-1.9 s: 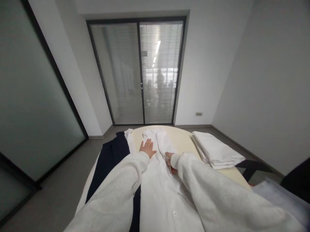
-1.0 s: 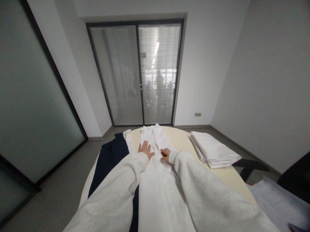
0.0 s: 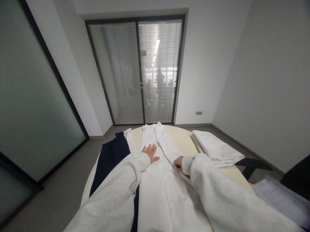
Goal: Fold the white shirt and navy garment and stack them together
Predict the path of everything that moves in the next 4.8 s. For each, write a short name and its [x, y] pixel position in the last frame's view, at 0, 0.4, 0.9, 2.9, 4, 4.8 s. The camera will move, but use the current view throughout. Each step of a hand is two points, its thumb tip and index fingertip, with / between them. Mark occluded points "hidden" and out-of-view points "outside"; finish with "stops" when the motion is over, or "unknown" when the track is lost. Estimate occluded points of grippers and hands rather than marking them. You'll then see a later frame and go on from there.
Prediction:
white button-up shirt: [164, 173] [163, 172] [168, 175] [162, 164] [162, 159] [162, 159]
right hand: [176, 172]/[176, 170] [172, 171]/[174, 169] [187, 154]/[181, 155] [169, 163]/[164, 156] [168, 169]/[162, 164] [162, 162]/[165, 165]

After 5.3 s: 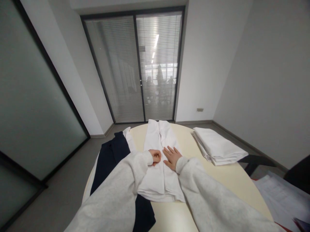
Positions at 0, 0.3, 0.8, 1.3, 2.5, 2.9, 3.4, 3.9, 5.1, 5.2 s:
white button-up shirt: [162, 160] [165, 164] [163, 169] [163, 173] [163, 172] [164, 175] [164, 175] [163, 173] [164, 181] [164, 180]
left hand: [161, 162]/[161, 160] [166, 172]/[164, 168] [163, 151]/[164, 148] [161, 153]/[162, 152] [154, 148]/[151, 143] [154, 151]/[150, 144] [160, 156]/[159, 147] [151, 148]/[150, 145] [149, 141]/[146, 139] unknown
right hand: [164, 162]/[163, 151] [168, 155]/[165, 150] [167, 176]/[164, 158] [164, 163]/[162, 154] [171, 158]/[169, 149] [177, 167]/[174, 169] [163, 165]/[160, 151] [173, 148]/[169, 144] [169, 149]/[167, 146] [170, 145]/[170, 142]

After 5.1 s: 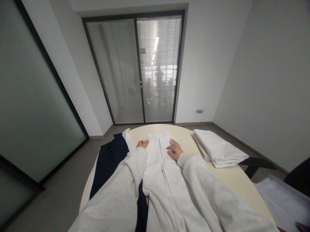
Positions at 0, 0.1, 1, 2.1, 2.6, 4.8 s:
right hand: [169, 152]/[167, 148] [170, 147]/[170, 144] [178, 144]/[180, 141] [179, 152]/[175, 153] [176, 145]/[178, 145] [180, 165]/[179, 162]

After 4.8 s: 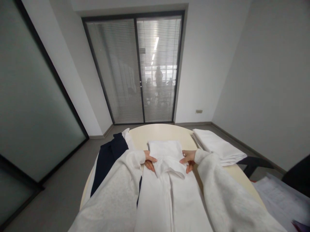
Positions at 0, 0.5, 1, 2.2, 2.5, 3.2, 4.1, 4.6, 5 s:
white button-up shirt: [169, 179] [166, 168] [164, 162] [165, 168] stops
right hand: [179, 163]/[178, 161] [171, 148]/[178, 138] [172, 141]/[176, 143] [168, 164]/[168, 164] [167, 162]/[169, 164] [167, 161]/[167, 162] [164, 161]/[167, 162] [164, 162]/[168, 163] [164, 164]/[169, 167]

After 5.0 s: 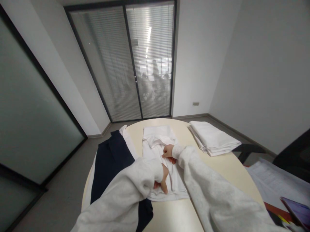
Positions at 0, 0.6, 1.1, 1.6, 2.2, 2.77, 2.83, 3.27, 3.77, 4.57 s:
white button-up shirt: [163, 161] [163, 162] [164, 162] [163, 163] [162, 162] [163, 162] [162, 163] [164, 163] [166, 169] [165, 166]
left hand: [166, 196]/[159, 186] [168, 183]/[165, 177] [165, 172]/[167, 170] [169, 175]/[169, 173] [152, 147]/[153, 136] [149, 144]/[153, 140] [149, 143]/[152, 139] [149, 136]/[152, 133] [159, 153]/[161, 151] [152, 146]/[149, 147]
right hand: [162, 157]/[167, 160] [162, 157]/[167, 158] [162, 155]/[166, 157] [161, 152]/[164, 152] [156, 157]/[151, 153] unknown

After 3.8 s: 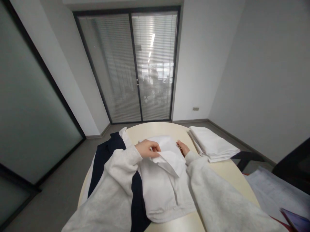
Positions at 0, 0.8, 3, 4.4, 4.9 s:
white button-up shirt: [165, 173] [163, 170] [162, 165] [164, 150] [163, 144]
left hand: [159, 157]/[161, 155] [152, 150]/[148, 151] [152, 162]/[151, 165] [151, 152]/[151, 142] [152, 156]/[154, 147]
right hand: [177, 141]/[174, 146] [173, 154]/[171, 149] unknown

